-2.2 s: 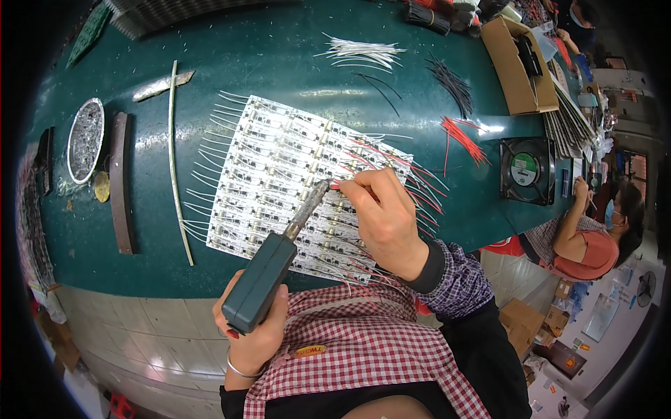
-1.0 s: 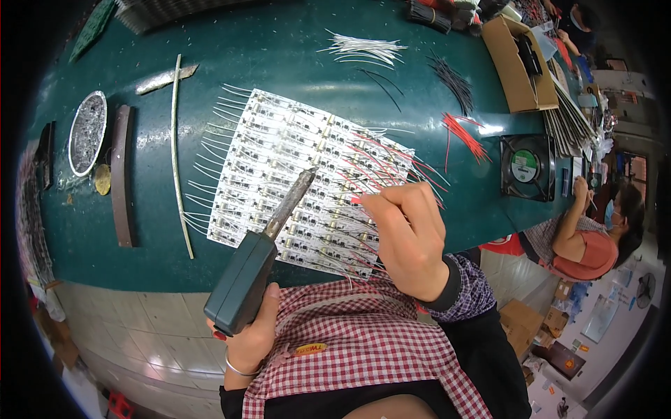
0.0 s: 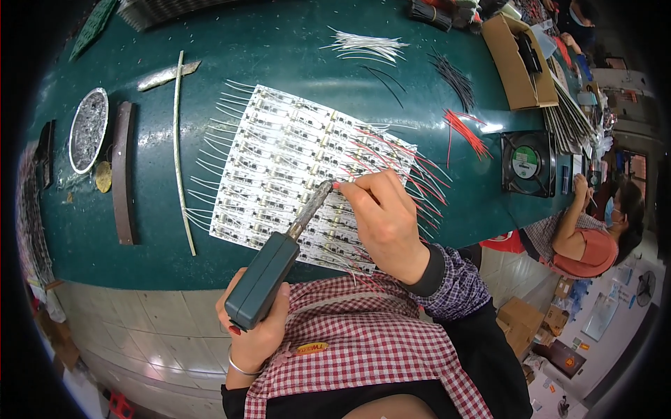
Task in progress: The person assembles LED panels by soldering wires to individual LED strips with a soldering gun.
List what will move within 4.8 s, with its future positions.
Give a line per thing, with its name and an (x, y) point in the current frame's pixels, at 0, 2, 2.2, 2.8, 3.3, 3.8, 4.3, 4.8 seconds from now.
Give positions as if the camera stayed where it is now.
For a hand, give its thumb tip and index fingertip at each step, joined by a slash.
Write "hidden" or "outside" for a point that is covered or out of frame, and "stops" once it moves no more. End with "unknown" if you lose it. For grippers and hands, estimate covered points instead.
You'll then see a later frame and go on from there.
dark green soldering gun: (268, 269) (254, 287) (250, 289) (263, 281) (266, 278) (264, 277) (258, 287) (262, 286)
left hand: (283, 288)/(274, 277) (275, 300)/(265, 290) (275, 303)/(262, 293) (279, 295)/(269, 285) (279, 295)/(271, 285) (280, 294)/(272, 284) (275, 302)/(266, 292) (275, 302)/(267, 291)
right hand: (358, 203)/(346, 184) (352, 211)/(342, 199) (359, 218)/(348, 204) (361, 224)/(353, 211) (356, 221)/(351, 214) (356, 225)/(349, 219) (354, 234)/(352, 228) (356, 232)/(353, 226)

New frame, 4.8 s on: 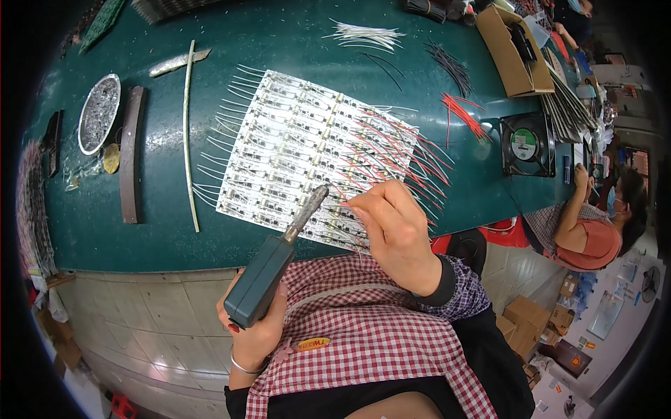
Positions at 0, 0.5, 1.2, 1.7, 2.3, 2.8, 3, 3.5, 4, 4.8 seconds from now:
dark green soldering gun: (265, 269) (259, 273) (253, 276) (258, 282) (264, 278) (254, 283) (254, 284) (257, 290) (261, 289) (254, 298)
left hand: (278, 286)/(270, 275) (278, 287)/(269, 276) (274, 289)/(264, 281) (274, 296)/(263, 283) (277, 297)/(268, 283) (275, 299)/(258, 284) (274, 300)/(258, 283) (272, 304)/(264, 294) (273, 307)/(267, 297) (269, 312)/(260, 301)
right hand: (360, 212)/(357, 203) (360, 210)/(358, 203) (353, 213)/(344, 203) (345, 211)/(338, 202) (346, 212)/(342, 203) (348, 210)/(343, 202) (351, 209)/(345, 203) (343, 221)/(336, 213) (341, 219)/(334, 212) (338, 230)/(333, 224)

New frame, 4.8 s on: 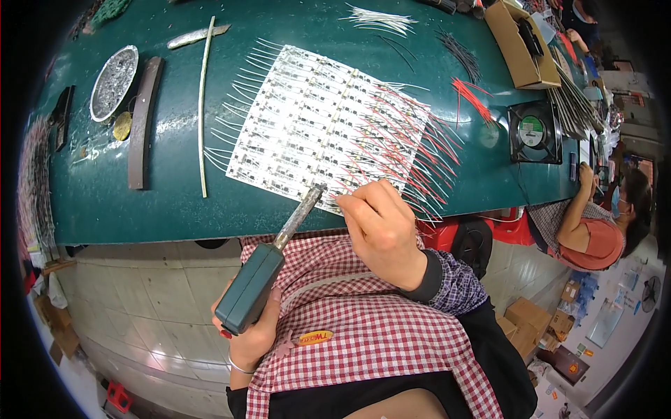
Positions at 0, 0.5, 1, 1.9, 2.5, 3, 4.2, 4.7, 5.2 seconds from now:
dark green soldering gun: (257, 277) (262, 277) (248, 282) (258, 285) (241, 289) (136, 265) (101, 167) stops
long thin white stick: (201, 105) (201, 105) (201, 105) (201, 105) (201, 105) (201, 105) (206, 123) (262, 255) (261, 258)
white LED strip panel with wires: (326, 128) (326, 128) (326, 128) (326, 128) (326, 128) (326, 128) (337, 139) (332, 137) (329, 135)
left hand: (273, 292)/(263, 280) (274, 295)/(267, 283) (272, 299)/(255, 283) (274, 300)/(264, 290) (269, 304)/(250, 288) (163, 274)/(154, 256) (188, 204)/(185, 206) (247, 328)/(248, 319) (249, 327)/(254, 317)
right hand: (348, 207)/(343, 199) (348, 206)/(341, 198) (349, 205)/(342, 198) (343, 213)/(340, 210) (345, 215)/(340, 212) (367, 203)/(371, 169) (398, 198)/(402, 158) (363, 171)/(362, 130) (356, 175)/(357, 135)

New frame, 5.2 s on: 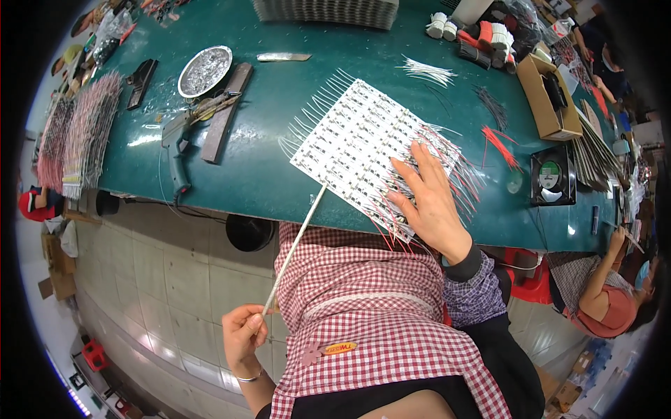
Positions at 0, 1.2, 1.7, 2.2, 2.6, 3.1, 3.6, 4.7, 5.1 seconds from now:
long thin white stick: (295, 246) (307, 204) (334, 173) (344, 155) (336, 166) (344, 166) (345, 158) (351, 159) (354, 164)
left hand: (259, 316)/(267, 310) (259, 269)/(266, 266) (285, 233)/(288, 225) (294, 215)/(295, 205) (287, 239)/(291, 230) (294, 237)/(296, 228) (302, 225)/(306, 208) (305, 220)/(311, 197) (312, 217)/(314, 204)
right hand: (393, 195)/(398, 161) (391, 199)/(392, 165) (394, 204)/(391, 170) (391, 208)/(390, 173) (418, 128)/(413, 109) (392, 116)/(388, 109) (407, 107)/(400, 96) (401, 116)/(392, 101) (404, 140)/(393, 109)

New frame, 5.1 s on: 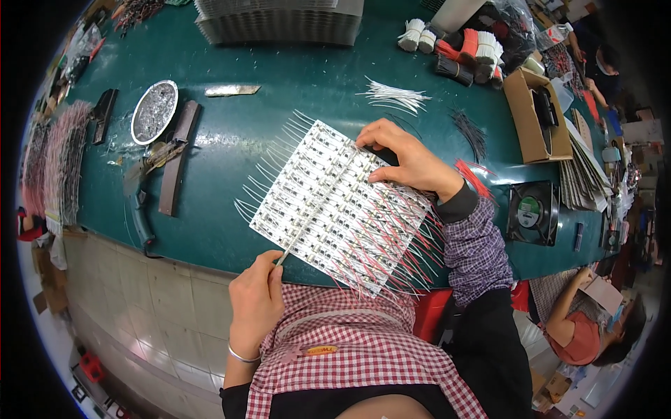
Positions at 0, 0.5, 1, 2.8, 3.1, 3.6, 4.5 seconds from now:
dark green soldering gun: (135, 178) (135, 178) (135, 178) (135, 178) (135, 178) (135, 178) (128, 193)
long thin white stick: (317, 205) (326, 204) (332, 210) (252, 195) (260, 120) (260, 139) (260, 139)
left hand: (278, 267)/(279, 255) (292, 264)/(293, 247) (313, 268)/(318, 238) (253, 301)/(252, 254) (237, 214)/(239, 171) (152, 209)/(139, 195) (139, 221)/(132, 212)
right hand: (369, 180)/(358, 146) (367, 184)/(359, 149) (368, 185)/(356, 160) (377, 216)/(356, 186) (373, 216)/(359, 189) (462, 193)/(476, 169) (411, 138)/(418, 128)

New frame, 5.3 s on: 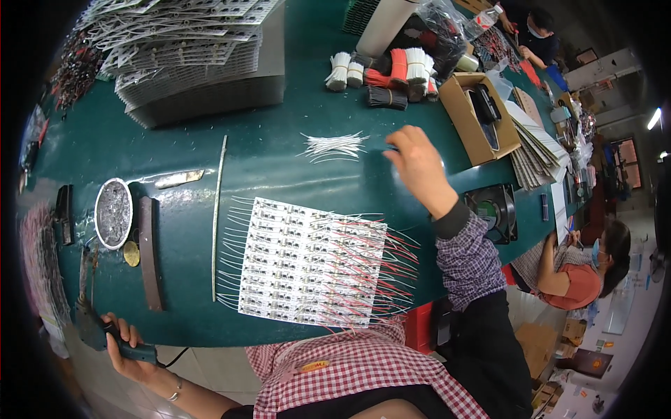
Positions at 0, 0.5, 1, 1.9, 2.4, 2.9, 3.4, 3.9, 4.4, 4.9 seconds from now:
dark green soldering gun: (93, 325) (84, 354) (86, 294) (98, 257) (101, 251) (103, 250) (96, 260) (94, 266) (100, 301) (140, 303)
left hand: (108, 332)/(106, 313) (103, 353)/(85, 340) (107, 292)/(100, 286) (118, 259)/(119, 261) (121, 257)/(115, 254) (124, 257)/(120, 256) (109, 258)/(113, 252) (117, 266)/(112, 266) (125, 295)/(113, 288) (171, 302)/(150, 288)
right hand: (389, 155)/(391, 144) (338, 152)/(337, 150) (343, 143)/(345, 140) (346, 141)/(347, 139) (346, 142)/(347, 139) (345, 142)/(346, 140) (344, 142)/(346, 139) (343, 144)/(346, 141) (334, 145)/(336, 142) (344, 145)/(337, 141)

